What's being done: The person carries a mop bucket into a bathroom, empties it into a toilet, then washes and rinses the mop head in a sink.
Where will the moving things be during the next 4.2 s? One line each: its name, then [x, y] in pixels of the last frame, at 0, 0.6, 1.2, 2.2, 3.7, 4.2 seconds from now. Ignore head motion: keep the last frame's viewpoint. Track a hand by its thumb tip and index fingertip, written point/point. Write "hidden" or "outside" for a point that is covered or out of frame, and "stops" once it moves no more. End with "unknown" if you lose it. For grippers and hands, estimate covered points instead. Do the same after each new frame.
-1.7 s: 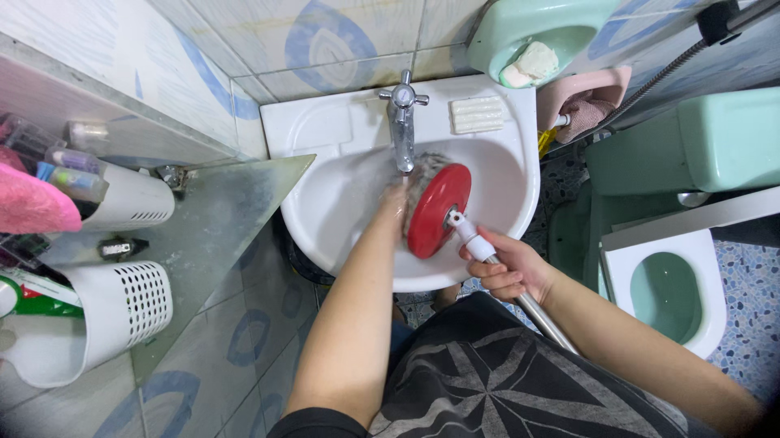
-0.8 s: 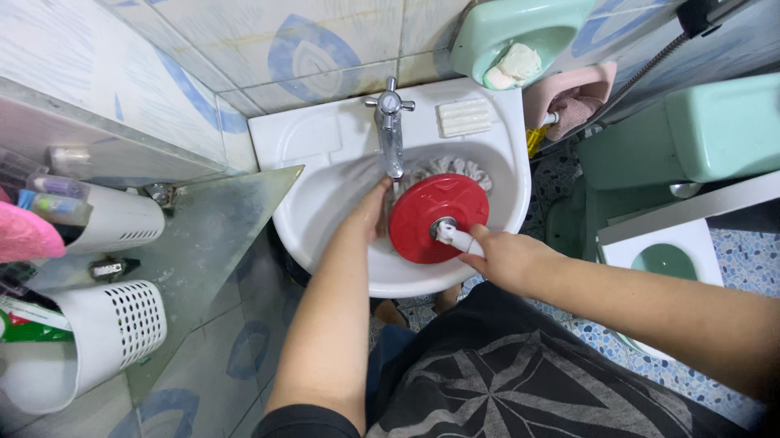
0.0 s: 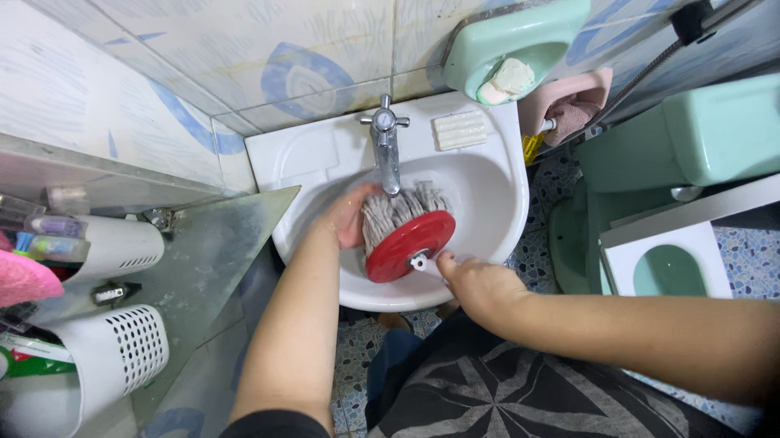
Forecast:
spin mop with red disc head and white strands: [408, 241] [399, 238] [441, 218] [444, 210] [458, 230] [455, 230]
left hand: [385, 191]/[401, 200] [417, 191]/[417, 196] [366, 216]/[391, 240] [367, 172]/[353, 162] [422, 197]/[449, 194] [416, 184]/[426, 173]
right hand: [452, 287]/[453, 257] [440, 276]/[444, 264] [473, 228]/[466, 253] [486, 219]/[474, 247] [511, 252]/[498, 285] [510, 253]/[497, 287]

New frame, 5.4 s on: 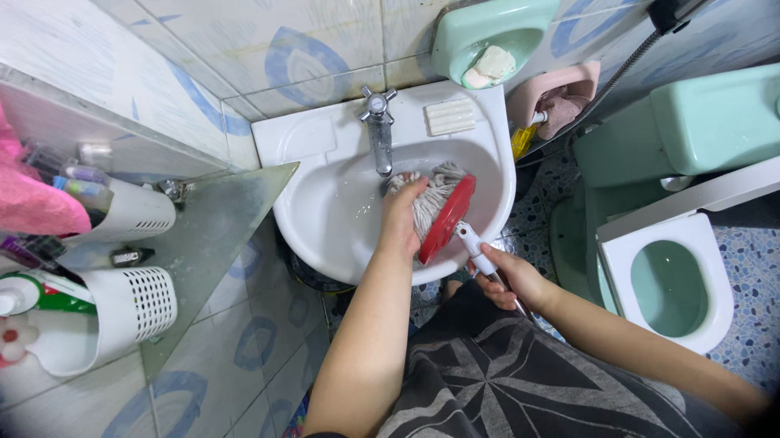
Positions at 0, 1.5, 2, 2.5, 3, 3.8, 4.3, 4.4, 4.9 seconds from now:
spin mop with red disc head and white strands: [444, 217] [440, 246] [433, 250] [435, 245] [437, 245] [460, 259] [449, 251] stops
left hand: [424, 177]/[429, 171] [416, 207]/[407, 231] [394, 197]/[394, 220] [395, 194]/[399, 217] [402, 205]/[409, 226] [434, 204]/[437, 225] [400, 202]/[411, 226] stops
right hand: [487, 245]/[474, 273] [429, 176]/[418, 192] [423, 208]/[423, 233] [432, 210]/[424, 212] [426, 194]/[413, 189] [440, 221]/[453, 224] [429, 219]/[426, 237] [426, 229]/[426, 245] [429, 236]/[420, 243]

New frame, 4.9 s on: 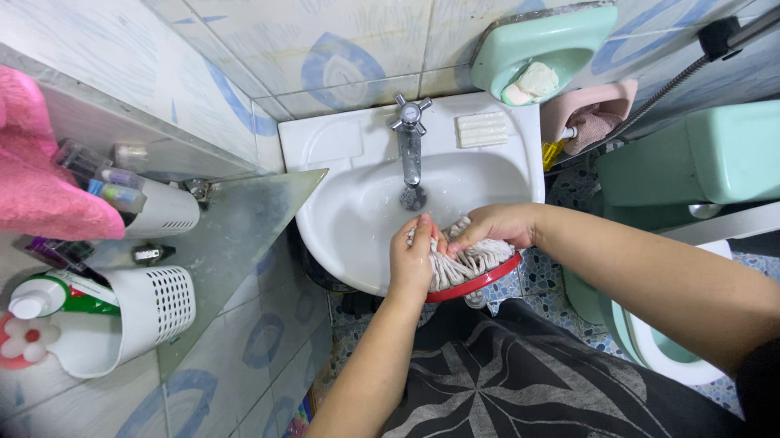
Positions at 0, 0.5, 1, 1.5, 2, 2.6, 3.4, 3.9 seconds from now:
spin mop with red disc head and white strands: [473, 269] [472, 269] [474, 273] [482, 275] [487, 290] [519, 256] [508, 246] [499, 241]
left hand: [426, 215]/[434, 237] [433, 218]/[439, 234] [436, 214]/[443, 242] [445, 218]/[453, 241] [446, 205]/[422, 198] [408, 236]/[441, 238] [430, 235]/[455, 241] [436, 216]/[442, 208]
right hand: [453, 250]/[442, 255] [466, 218]/[457, 217] [442, 221]/[453, 239] [454, 226]/[472, 247] [456, 280]/[440, 244] [516, 213]/[501, 225] [504, 202]/[489, 213] [501, 200]/[485, 211]

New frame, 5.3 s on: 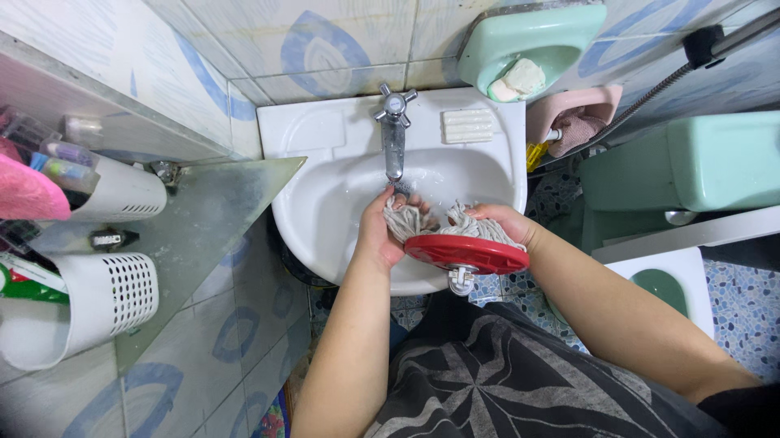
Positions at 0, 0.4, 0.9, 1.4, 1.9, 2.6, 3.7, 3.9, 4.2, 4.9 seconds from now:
spin mop with red disc head and white strands: [466, 248] [464, 249] [463, 245] [464, 248] [473, 264] [517, 244] [471, 246] [475, 241] [485, 237] [468, 246]
left hand: [388, 189]/[395, 208] [401, 185]/[411, 185] [392, 185]/[395, 214] [419, 190]/[430, 207] [424, 185]/[425, 196] [416, 235]/[459, 264] [403, 198]/[408, 192] [400, 195]/[409, 200] [420, 187]/[422, 208] [382, 204]/[378, 182]
right hand: [469, 212]/[450, 220] [469, 212]/[450, 220] [455, 208]/[444, 209] [445, 216]/[435, 218] [433, 236]/[423, 222] [492, 203]/[484, 209] [461, 211]/[445, 226] [462, 208]/[445, 223] [460, 208]/[448, 221] [448, 216]/[432, 231]

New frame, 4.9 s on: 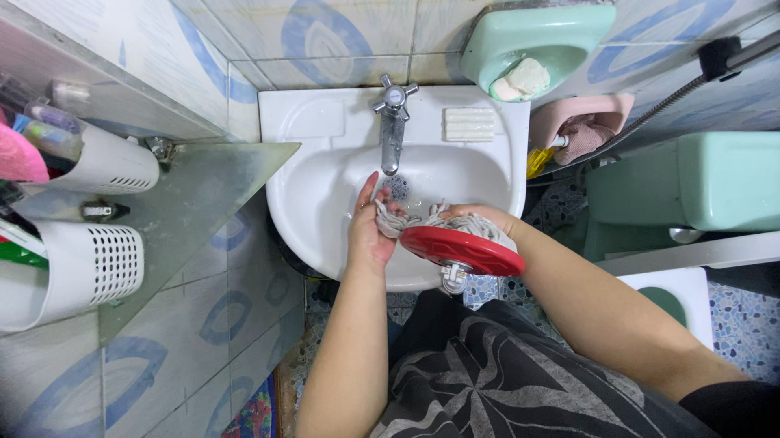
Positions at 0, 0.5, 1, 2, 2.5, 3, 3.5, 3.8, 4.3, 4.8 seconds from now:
spin mop with red disc head and white strands: [461, 247] [455, 244] [453, 254] [465, 236] [450, 241] [476, 229] [477, 234] [480, 248] [472, 234] [471, 233]
left hand: [377, 198]/[375, 176] [365, 178]/[381, 202] [372, 190]/[387, 206] [452, 269]/[423, 239] [447, 273]/[431, 250] [492, 256]/[475, 235] [492, 252]/[476, 235] [440, 263]/[428, 235] [452, 221]/[459, 203] [435, 180]/[449, 193]
right hand: [441, 214]/[425, 230] [437, 213]/[427, 224] [430, 212]/[423, 217] [408, 236]/[419, 220] [411, 239]/[389, 225] [428, 211]/[414, 200] [424, 204]/[443, 206] [436, 212]/[465, 217] [444, 175]/[458, 195] [448, 169]/[447, 184]

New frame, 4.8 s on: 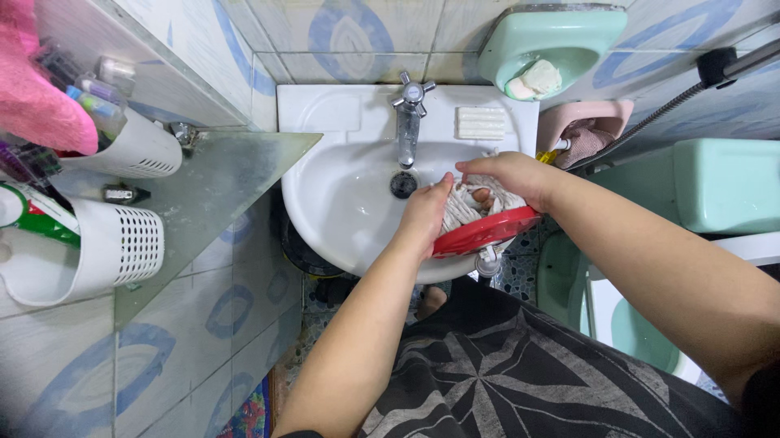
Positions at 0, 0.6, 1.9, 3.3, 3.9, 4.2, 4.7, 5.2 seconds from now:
spin mop with red disc head and white strands: [483, 226] [487, 236] [482, 230] [464, 234] [506, 223] [493, 232] [482, 223] [457, 240]
left hand: [448, 175]/[461, 188] [466, 184]/[446, 169] [414, 190]/[422, 184] [395, 203]/[403, 209] [412, 217]/[455, 227] [428, 195]/[458, 182] [408, 193]/[418, 185] [378, 214]/[388, 199]
right hand: [463, 163]/[460, 178] [454, 222]/[450, 226] [510, 192]/[476, 205] [432, 197]/[445, 206] [499, 179]/[486, 186] [494, 192]/[483, 204] [486, 180]/[469, 191] [448, 194]/[427, 207]

